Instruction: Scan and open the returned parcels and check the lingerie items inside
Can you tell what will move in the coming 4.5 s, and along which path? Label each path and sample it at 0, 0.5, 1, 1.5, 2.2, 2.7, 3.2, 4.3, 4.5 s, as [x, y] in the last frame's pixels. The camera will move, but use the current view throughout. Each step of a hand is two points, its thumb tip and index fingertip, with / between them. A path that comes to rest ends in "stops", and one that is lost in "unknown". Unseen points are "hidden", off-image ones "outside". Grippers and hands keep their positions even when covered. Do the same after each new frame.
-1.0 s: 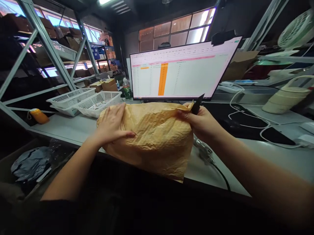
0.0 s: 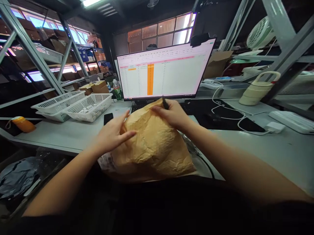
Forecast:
yellow padded mailer: [147, 145] [130, 138] [144, 157] [143, 165] [146, 165] [145, 164] [150, 163] [146, 168] [138, 167]
black utility knife: [166, 106] [160, 117] [154, 115] [151, 115] [160, 120] [168, 125] hidden [217, 136] [217, 136]
left hand: [133, 127]/[132, 111] [115, 112]/[114, 115] [132, 135]/[125, 111] [129, 121]/[124, 129] [129, 121]/[123, 130] [130, 122]/[123, 131] [131, 124]/[123, 132] [119, 126]/[118, 123] [111, 126]/[111, 123]
right hand: [150, 107]/[153, 109] [146, 124]/[148, 123] [148, 119]/[148, 118] [145, 117]/[149, 114] [146, 121]/[144, 123] [172, 124]/[166, 123] [169, 119]/[166, 122] [142, 151]/[149, 153] [151, 160]/[158, 165]

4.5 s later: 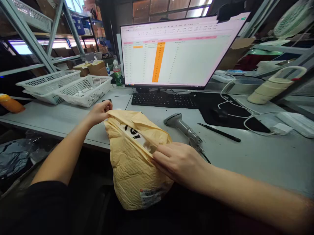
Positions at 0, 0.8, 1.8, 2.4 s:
yellow padded mailer: [137, 162] [132, 163] [133, 136] [143, 158]
garment in a white plastic bag: [136, 137] [129, 135] [155, 124] [172, 114]
left hand: [110, 115]/[110, 112] [120, 109]/[125, 109] [98, 98]/[113, 89] [126, 116]/[123, 122]
right hand: [154, 157]/[161, 163] [138, 150]/[145, 157] [155, 126]/[149, 122] [173, 120]/[171, 124]

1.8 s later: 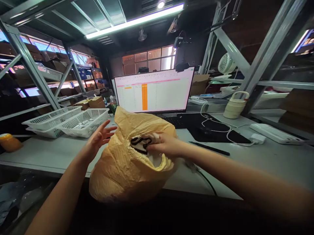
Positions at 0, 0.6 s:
yellow padded mailer: [130, 160] [142, 181]
garment in a white plastic bag: [147, 147] [157, 138]
left hand: [100, 130]/[110, 120] [122, 142]/[120, 147]
right hand: [147, 148]/[142, 146] [158, 142]/[158, 145]

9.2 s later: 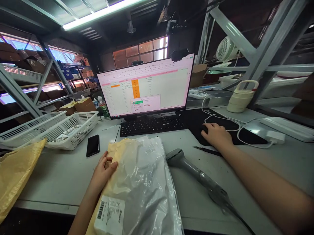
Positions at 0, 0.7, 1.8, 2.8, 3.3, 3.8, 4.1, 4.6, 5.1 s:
left hand: [116, 161]/[113, 161] [116, 164]/[109, 169] [117, 164]/[110, 168] unknown

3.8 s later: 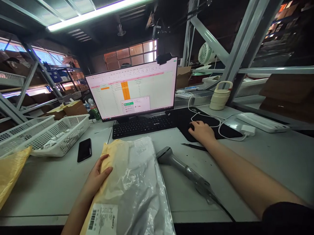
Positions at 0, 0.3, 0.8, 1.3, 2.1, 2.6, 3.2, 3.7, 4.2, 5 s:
garment in a white plastic bag: [130, 188] [128, 189] [126, 190] [125, 192] [124, 193] [125, 192] [128, 191] [128, 189] [130, 187] [136, 187]
left hand: [113, 165]/[109, 156] [113, 165]/[109, 156] [112, 165]/[109, 155] [111, 164]/[109, 155] [112, 164]/[109, 155] [112, 165]/[109, 155] [112, 165]/[109, 156] [112, 165]/[108, 155] [112, 165]/[108, 156] [112, 156]/[106, 142]

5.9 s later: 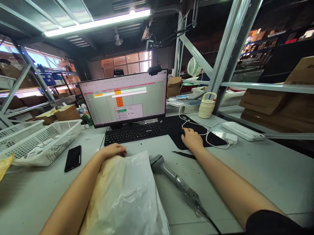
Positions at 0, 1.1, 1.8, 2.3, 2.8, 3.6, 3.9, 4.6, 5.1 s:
left hand: [128, 151]/[127, 156] [124, 150]/[125, 152] [124, 150]/[125, 152] [124, 150]/[125, 152] [123, 150]/[125, 152] [125, 153]/[126, 151] [124, 151]/[120, 146] [122, 146]/[117, 138] [121, 146]/[115, 137]

